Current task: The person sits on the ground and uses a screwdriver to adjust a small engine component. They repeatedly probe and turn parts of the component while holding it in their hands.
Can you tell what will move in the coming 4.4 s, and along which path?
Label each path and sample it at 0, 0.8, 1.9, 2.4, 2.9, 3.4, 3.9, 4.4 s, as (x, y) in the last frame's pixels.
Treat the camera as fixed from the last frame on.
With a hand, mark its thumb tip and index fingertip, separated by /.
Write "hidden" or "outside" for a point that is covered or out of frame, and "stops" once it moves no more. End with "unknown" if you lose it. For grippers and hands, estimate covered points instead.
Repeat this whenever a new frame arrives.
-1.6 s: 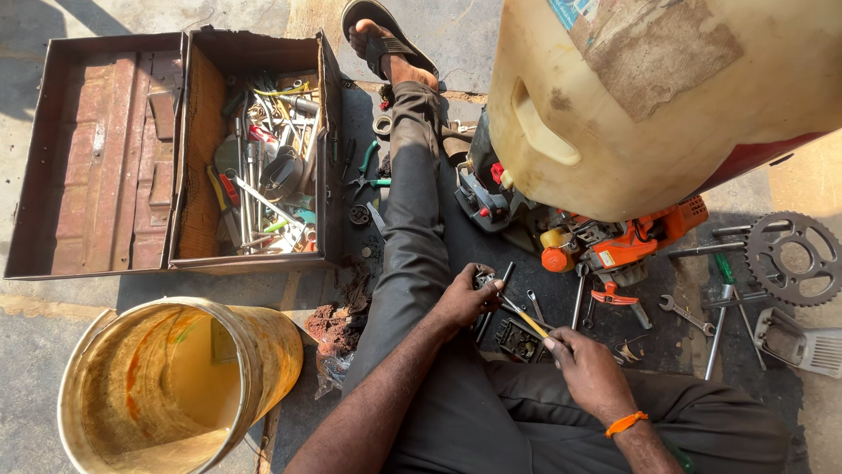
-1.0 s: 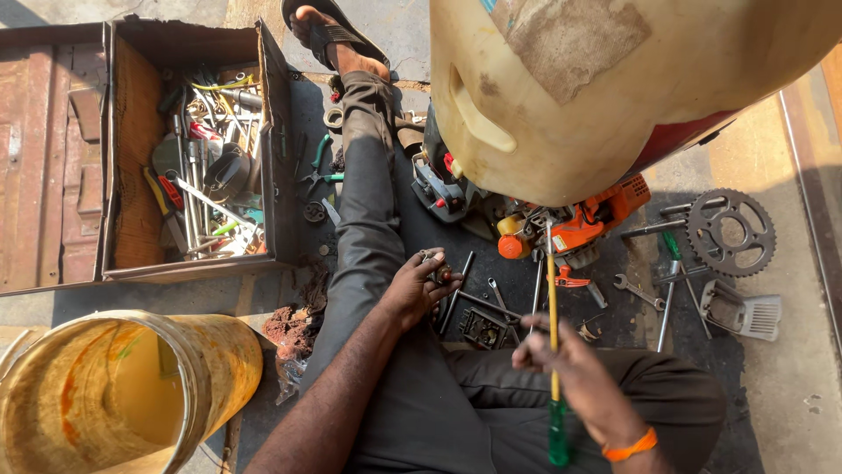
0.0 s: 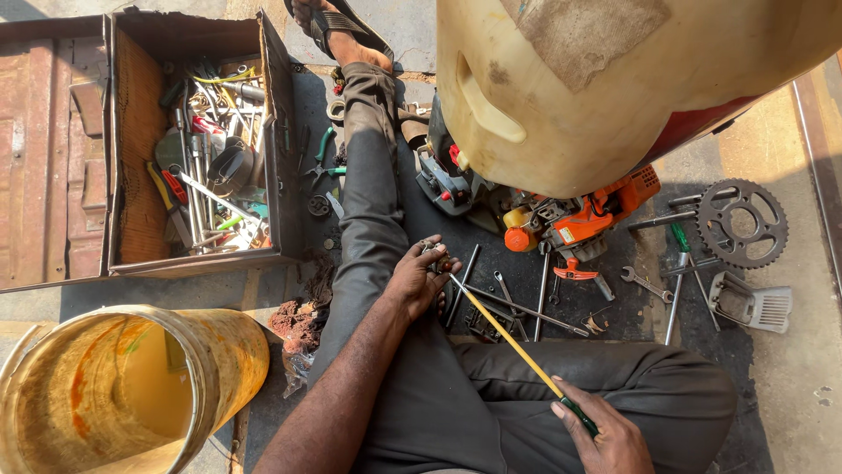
long yellow screwdriver with green handle: (526, 357) (519, 358) (517, 358) (516, 350) (518, 349) (517, 351) (531, 353) (559, 364)
right hand: (555, 405)/(559, 380) (548, 406)/(550, 380) (546, 410)/(548, 380) (553, 399)/(556, 390) (556, 391)/(556, 384) (553, 377)/(546, 383) (566, 391)/(553, 393) (609, 413)/(604, 391)

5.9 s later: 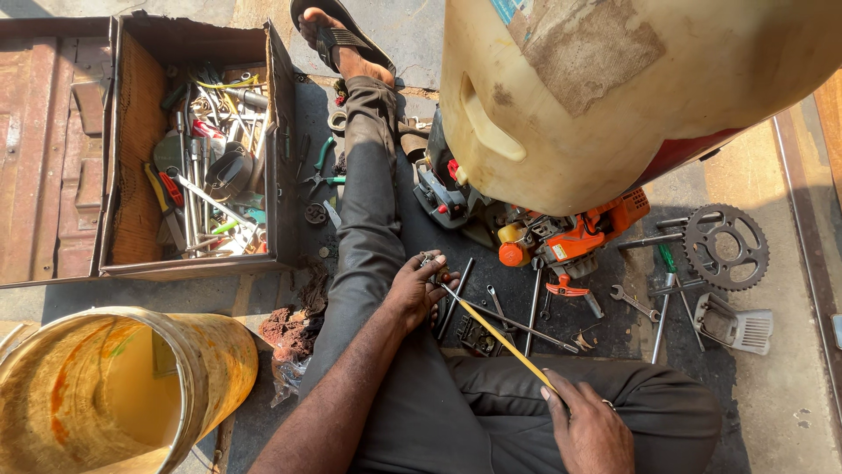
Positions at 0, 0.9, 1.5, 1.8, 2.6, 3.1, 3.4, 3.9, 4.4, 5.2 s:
long yellow screwdriver with green handle: (514, 352) (514, 361) (513, 371) (520, 366) (508, 366) (506, 359) (511, 371) (513, 371) (501, 356) (509, 364)
right hand: (548, 394)/(550, 371) (561, 396)/(546, 381) (558, 392)/(538, 395) (545, 402)/(552, 386) (540, 408)/(538, 406) (532, 416)/(534, 409) (551, 395)/(529, 406) (537, 411)/(533, 413) (540, 401)/(545, 384) (539, 406)/(538, 402)

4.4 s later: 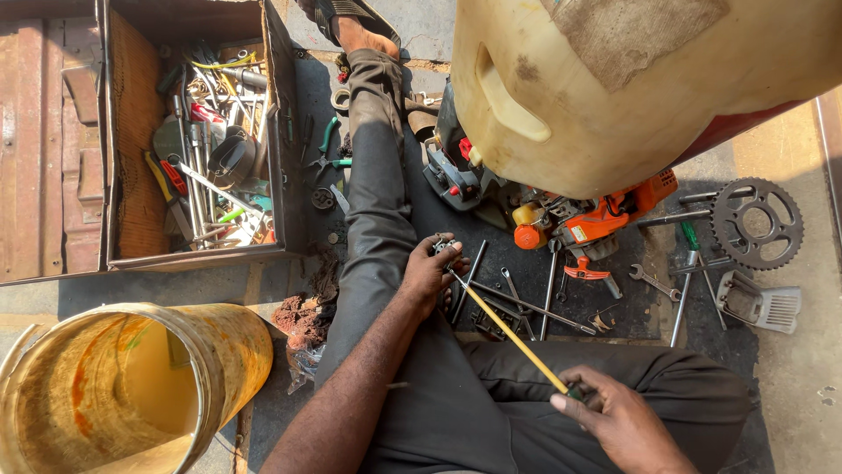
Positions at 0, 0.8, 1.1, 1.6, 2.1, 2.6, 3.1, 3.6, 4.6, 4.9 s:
long yellow screwdriver with green handle: (518, 342) (527, 350) (536, 353) (530, 356) (531, 358) (516, 354) (499, 365) (517, 355) (490, 364) (492, 370)
left hand: (456, 244)/(451, 237) (457, 243)/(452, 237) (458, 245)/(453, 239) (454, 241)/(450, 235) (457, 244)/(451, 239) (428, 231)/(440, 245) (418, 227)/(432, 234) (432, 222)/(444, 235) (421, 220)/(437, 234) (422, 220)/(437, 235)
right hand: (560, 388)/(565, 370) (559, 393)/(557, 388) (576, 374)/(557, 381) (568, 374)/(551, 388) (570, 377)/(555, 391) (545, 413)/(545, 368) (531, 397)/(508, 389) (550, 409)/(556, 376) (512, 400)/(510, 375) (523, 397)/(498, 388)

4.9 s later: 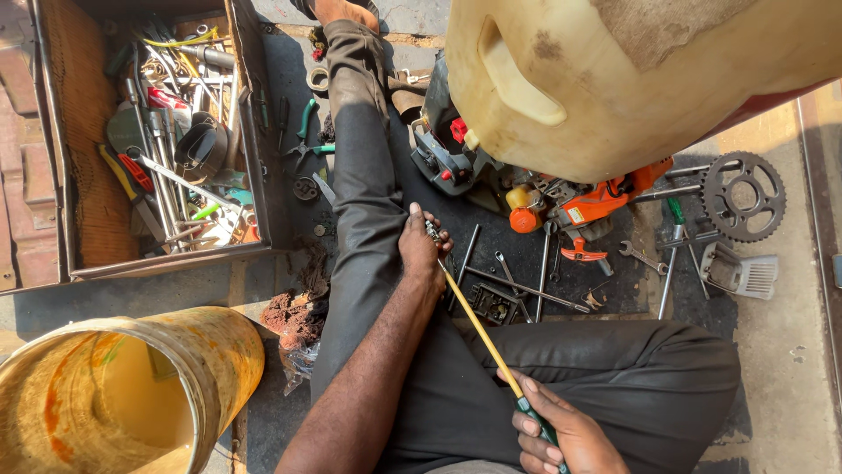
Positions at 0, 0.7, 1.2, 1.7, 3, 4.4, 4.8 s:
long yellow screwdriver with green handle: (496, 357) (502, 353) (495, 350) (508, 349) (498, 362) (516, 351) (517, 350)
small metal carburetor: (433, 233) (434, 237) (435, 237) (440, 246) (431, 249) (440, 252) (440, 248)
left hand: (414, 206)/(430, 221) (393, 215)/(434, 222) (392, 217)/(435, 223) (420, 214)/(442, 234) (410, 218)/(428, 232) (437, 219)/(437, 239) (430, 217)/(441, 239)
right hand: (530, 383)/(503, 375) (524, 398)/(521, 368) (513, 395)/(516, 364) (545, 411)/(548, 396) (547, 397)/(506, 388) (545, 399)/(542, 376) (545, 411)/(554, 378)

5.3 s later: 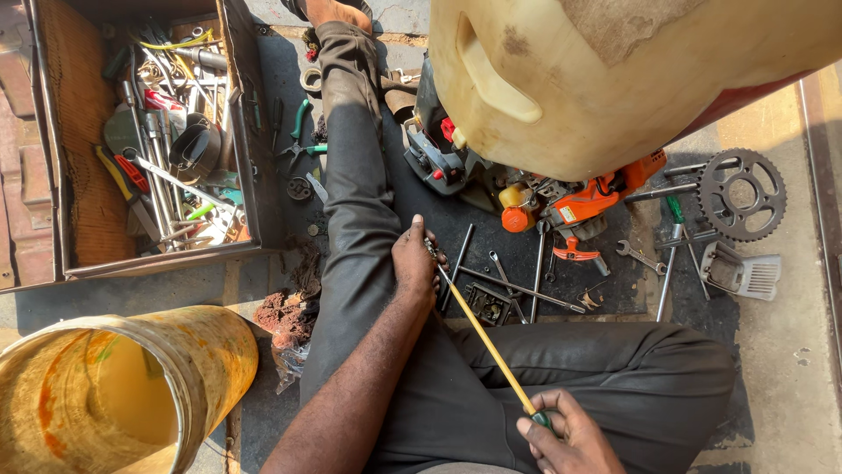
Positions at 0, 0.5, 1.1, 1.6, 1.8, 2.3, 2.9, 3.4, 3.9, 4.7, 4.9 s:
long yellow screwdriver with green handle: (495, 353) (494, 355) (499, 363) (521, 350) (524, 342) (519, 334) (515, 335) (515, 336) (526, 328) (526, 329) (529, 343)
left hand: (417, 219)/(431, 241) (405, 219)/(423, 238) (407, 220)/(423, 238) (425, 218)/(429, 238) (434, 228)/(430, 229) (439, 232)/(432, 229) (444, 224)/(434, 230) (443, 227)/(433, 232) stops
right hand: (525, 420)/(529, 407) (521, 408)/(522, 370) (548, 409)/(513, 393) (550, 413)/(550, 385) (555, 394)/(554, 367) (547, 378)/(549, 361) (542, 379)/(543, 362) (544, 382)/(545, 360) (560, 390)/(558, 348) (560, 374)/(571, 362) (571, 360)/(546, 377)

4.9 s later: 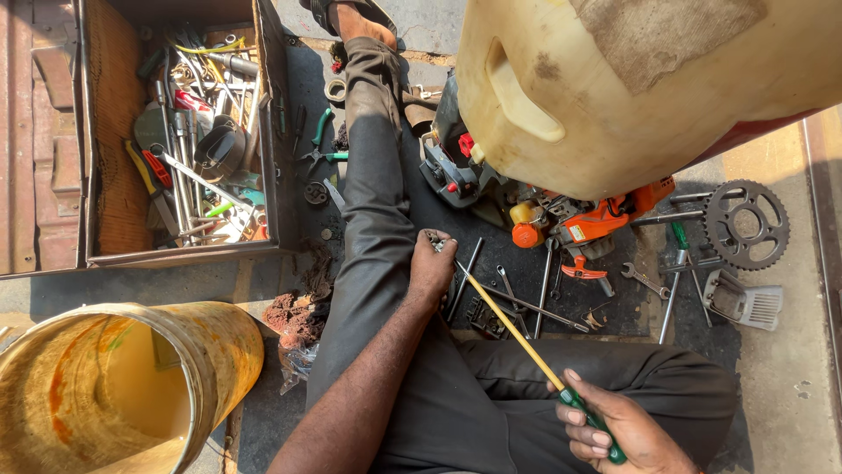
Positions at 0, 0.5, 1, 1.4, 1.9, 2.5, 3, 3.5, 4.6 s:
long yellow screwdriver with green handle: (534, 357) (536, 360) (532, 353) (539, 338) (533, 340) (533, 351) (534, 347) (528, 348) (523, 350)
left hand: (453, 243)/(448, 239) (454, 244)/(446, 239) (453, 239)/(447, 239) (438, 226)/(445, 240) (454, 239)/(445, 236) (456, 250)/(445, 238) (455, 244)/(446, 232) (436, 222)/(443, 236) (448, 239)/(441, 237)
right hand: (575, 375)/(550, 391) (569, 376)/(550, 389) (564, 371)/(551, 383) (568, 376)/(570, 351) (559, 384)/(565, 370) (566, 374)/(546, 373) (570, 365)/(546, 379) (556, 369)/(536, 380) (557, 372)/(547, 356)

